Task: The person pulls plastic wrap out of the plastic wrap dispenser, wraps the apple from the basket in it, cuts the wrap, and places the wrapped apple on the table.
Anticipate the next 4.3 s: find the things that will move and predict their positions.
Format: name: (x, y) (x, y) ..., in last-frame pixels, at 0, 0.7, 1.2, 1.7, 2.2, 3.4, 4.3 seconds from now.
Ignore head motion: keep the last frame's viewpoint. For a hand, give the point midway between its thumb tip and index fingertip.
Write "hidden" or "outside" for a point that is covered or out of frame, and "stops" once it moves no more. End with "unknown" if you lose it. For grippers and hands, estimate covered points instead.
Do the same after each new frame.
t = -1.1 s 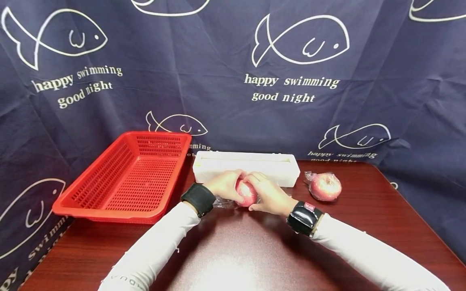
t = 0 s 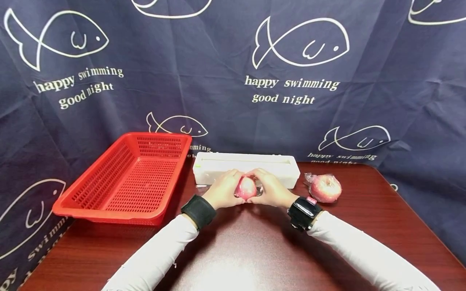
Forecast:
clear plastic wrap sheet: (240, 195) (204, 192) (223, 194) stops
left hand: (249, 189) (246, 182) (203, 165) stops
right hand: (251, 189) (251, 190) (249, 190) (244, 181) (214, 162) (204, 165) (208, 165)

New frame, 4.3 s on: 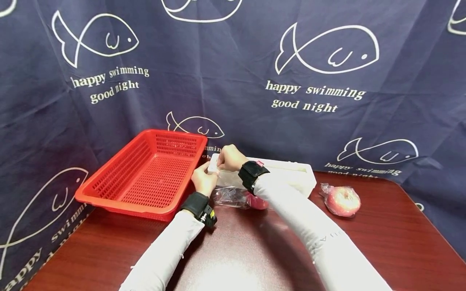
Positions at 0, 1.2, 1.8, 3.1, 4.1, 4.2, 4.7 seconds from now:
clear plastic wrap sheet: (233, 197) (233, 197) (233, 197) (237, 198) (236, 197) (239, 196) (288, 214)
small white slide cutter: (214, 163) (244, 170) (294, 174) hidden hidden hidden hidden
left hand: (219, 167) (218, 169) (218, 169) (218, 169) (225, 166) (235, 170) (266, 198)
right hand: (224, 167) (247, 170) (298, 177) (270, 196) (263, 197) stops

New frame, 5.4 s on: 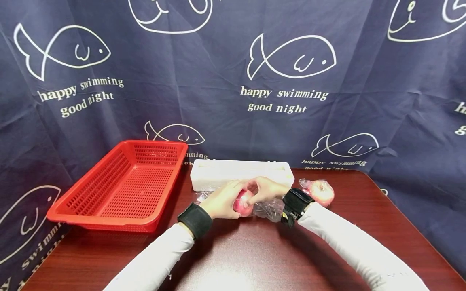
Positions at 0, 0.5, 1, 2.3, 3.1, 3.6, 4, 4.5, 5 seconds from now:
red apple: (244, 202) (242, 199) (243, 201) (240, 195) (235, 172) (236, 168) (236, 169) (234, 173) (235, 176)
clear plastic wrap sheet: (267, 209) (265, 207) (264, 211) (259, 208) (258, 162) (257, 166) (258, 170) stops
left hand: (248, 202) (247, 200) (247, 200) (244, 197) (237, 174) (237, 172) (237, 172) (236, 176) (238, 179)
right hand: (249, 201) (250, 194) (250, 200) (247, 198) (275, 156) (272, 165) (269, 174) (283, 167) (280, 163)

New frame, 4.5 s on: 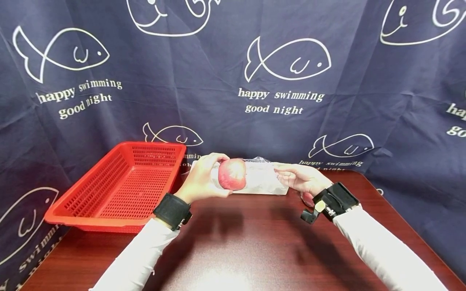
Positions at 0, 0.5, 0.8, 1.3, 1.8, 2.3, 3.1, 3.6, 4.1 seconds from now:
red apple: (232, 174) (233, 176) (236, 179) (235, 180) (238, 185) (237, 187) (239, 182) (241, 184) (246, 183)
clear plastic wrap sheet: (256, 171) (257, 173) (255, 177) (248, 185) (250, 192) (239, 189) (249, 185) stops
left hand: (234, 176) (236, 179) (238, 181) (239, 181) (243, 186) (243, 188) (242, 184) (244, 186) (241, 179)
right hand: (280, 167) (278, 163) (265, 165) (250, 167) (248, 178) (240, 182) (255, 170) (250, 177) (256, 173)

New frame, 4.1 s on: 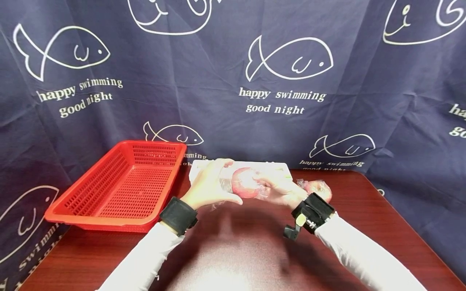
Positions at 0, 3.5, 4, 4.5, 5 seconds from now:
red apple: (246, 183) (247, 194) (246, 197) (238, 189) (238, 184)
clear plastic wrap sheet: (250, 188) (247, 200) (248, 202) (236, 194) (232, 193)
left hand: (241, 179) (242, 189) (243, 196) (234, 185) (232, 180)
right hand: (256, 173) (254, 187) (248, 192) (252, 185) (252, 184)

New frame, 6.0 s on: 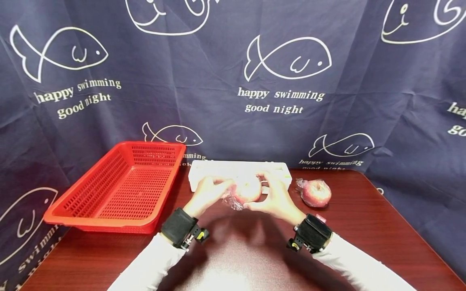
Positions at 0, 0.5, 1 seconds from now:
red apple: (247, 188) (279, 181) hidden
clear plastic wrap sheet: (239, 197) (272, 190) hidden
left hand: (238, 183) (229, 188) unknown
right hand: (255, 192) (288, 185) unknown

